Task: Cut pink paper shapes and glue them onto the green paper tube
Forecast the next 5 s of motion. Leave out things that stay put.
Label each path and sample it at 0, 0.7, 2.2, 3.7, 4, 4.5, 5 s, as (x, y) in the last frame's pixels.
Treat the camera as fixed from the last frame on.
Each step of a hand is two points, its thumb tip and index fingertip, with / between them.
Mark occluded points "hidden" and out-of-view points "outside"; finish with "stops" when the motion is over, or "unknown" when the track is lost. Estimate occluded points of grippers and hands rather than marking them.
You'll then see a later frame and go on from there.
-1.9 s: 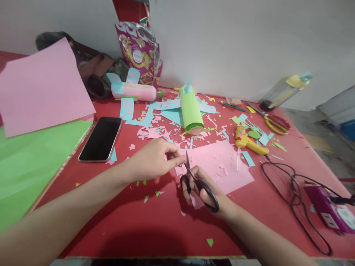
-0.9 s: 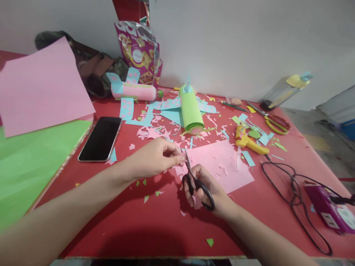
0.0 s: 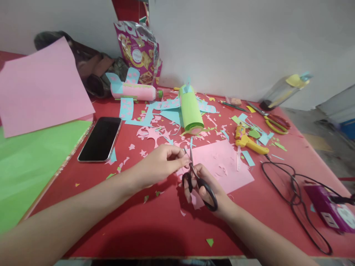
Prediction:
black-handled scissors: (196, 180) (197, 179) (195, 179) (209, 167) (210, 167) (202, 167) (194, 177)
small pink paper piece: (187, 157) (190, 159) (190, 160) (193, 174) (194, 173) (187, 157) (186, 150)
left hand: (191, 160)/(181, 169) (194, 160)/(188, 174) (194, 160)/(189, 175) (191, 171)/(185, 180) (193, 171)/(189, 181) (187, 157)/(180, 166) (185, 151)/(181, 159)
right hand: (203, 190)/(197, 181) (203, 187)/(196, 180) (198, 187)/(197, 181) (194, 176)/(207, 169) (195, 174)/(209, 168) (197, 174)/(203, 170) (201, 191)/(194, 179)

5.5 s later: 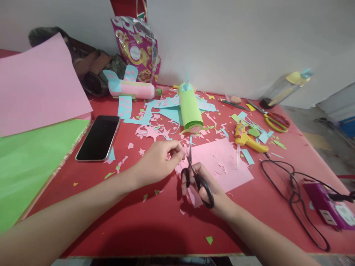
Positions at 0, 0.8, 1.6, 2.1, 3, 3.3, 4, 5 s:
left hand: (184, 152)/(181, 161) (185, 152)/(182, 160) (182, 153)/(174, 162) (183, 153)/(173, 163) (187, 153)/(179, 164) (187, 154)/(180, 164) (186, 156)/(180, 167) (185, 152)/(183, 164)
right hand: (203, 191)/(195, 180) (203, 188)/(195, 181) (197, 187)/(194, 183) (198, 188)/(194, 182) (200, 187)/(196, 180) stops

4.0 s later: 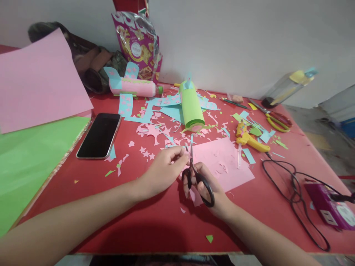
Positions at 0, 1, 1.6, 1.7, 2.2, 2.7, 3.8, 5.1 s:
black-handled scissors: (195, 176) (195, 175) (197, 174) (199, 170) (218, 167) (219, 167) (212, 165) (213, 164)
small pink paper piece: (189, 154) (188, 152) (186, 150) (186, 150) (196, 170) stops
left hand: (187, 155)/(182, 165) (186, 151)/(184, 162) (185, 149)/(180, 162) (185, 151)/(178, 162) (195, 167)/(184, 178) (195, 170)/(183, 178) (194, 171)/(179, 178) (193, 169)/(183, 179)
right hand: (200, 183)/(196, 179) (202, 184)/(196, 178) (203, 181)/(199, 176) (200, 179)/(202, 172) (198, 175)/(217, 168) (199, 174)/(217, 169) (196, 173)/(210, 166) (198, 170)/(212, 165)

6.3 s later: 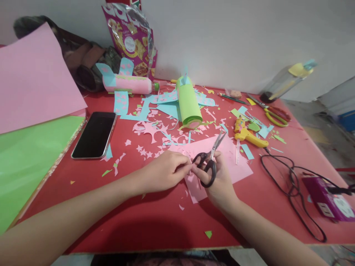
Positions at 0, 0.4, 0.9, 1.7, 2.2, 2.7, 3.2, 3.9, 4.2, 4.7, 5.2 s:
black-handled scissors: (209, 160) (209, 160) (209, 161) (210, 161) (211, 160) (211, 161) (211, 161) (199, 163) (192, 171) stops
small pink paper piece: (191, 166) (191, 166) (191, 166) (191, 167) (194, 168) (193, 166) (192, 166) (184, 149) (180, 139) (184, 148) (184, 149)
left hand: (191, 166)/(186, 178) (189, 166)/(184, 178) (188, 167)/(186, 176) (189, 167)/(184, 178) (194, 168)/(184, 180) (194, 167)/(184, 180) (193, 167)/(183, 179) (186, 150)/(178, 161) (180, 140)/(173, 150) (186, 148)/(177, 158) (186, 149)/(178, 159)
right hand: (193, 166)/(208, 161) (193, 167)/(208, 162) (192, 166)/(209, 161) (192, 167)/(209, 162) (193, 167)/(210, 162) (193, 166)/(209, 161) (193, 166)/(209, 161) (197, 167)/(200, 168) (199, 178)/(193, 176) (201, 183)/(193, 179) (201, 184)/(193, 178)

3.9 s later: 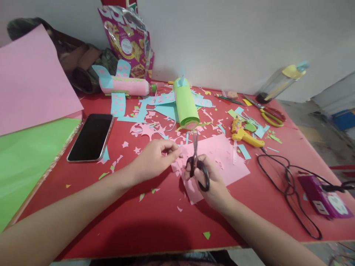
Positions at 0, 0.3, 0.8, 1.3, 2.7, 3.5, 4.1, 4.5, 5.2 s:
black-handled scissors: (196, 164) (190, 172) (190, 174) (189, 174) (189, 176) (188, 178) (195, 167) (204, 162) (207, 159)
small pink paper piece: (181, 150) (177, 140) (181, 149) (181, 150) (184, 155) (184, 158) (184, 157) (189, 170) (184, 157)
left hand: (183, 151)/(176, 162) (177, 141)/(171, 152) (183, 149)/(175, 159) (183, 150)/(175, 161) (186, 156)/(177, 168) (185, 157)/(177, 170) (184, 157)/(178, 167) (190, 171)/(178, 179) (184, 159)/(180, 167)
right hand: (195, 168)/(197, 168) (196, 179)/(191, 177) (198, 184)/(190, 180) (198, 184)/(191, 179) (195, 184)/(188, 181) (189, 184)/(186, 183) (195, 175)/(196, 171) (190, 171)/(204, 163) (194, 168)/(208, 160)

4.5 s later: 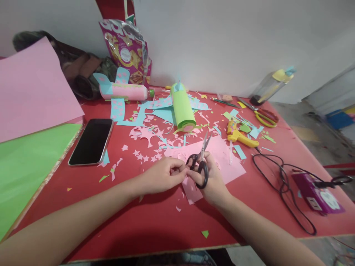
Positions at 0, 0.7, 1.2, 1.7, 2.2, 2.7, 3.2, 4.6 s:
black-handled scissors: (200, 162) (203, 159) (203, 161) (204, 158) (201, 160) (189, 173) stops
small pink paper piece: (186, 170) (181, 158) (189, 165) (184, 162) (187, 163) (178, 146) (180, 151) (178, 151)
left hand: (187, 171)/(176, 178) (181, 159)/(178, 167) (190, 166)/(185, 178) (182, 166)/(177, 174) (186, 163)/(181, 174) (177, 144)/(172, 157) (178, 151)/(170, 164) (177, 150)/(174, 164)
right hand: (187, 171)/(200, 162) (190, 168)/(204, 160) (190, 167)/(205, 161) (190, 167)/(205, 159) (188, 167)/(202, 161) (194, 185)/(188, 175) (196, 184)/(188, 176) (195, 179)/(188, 177)

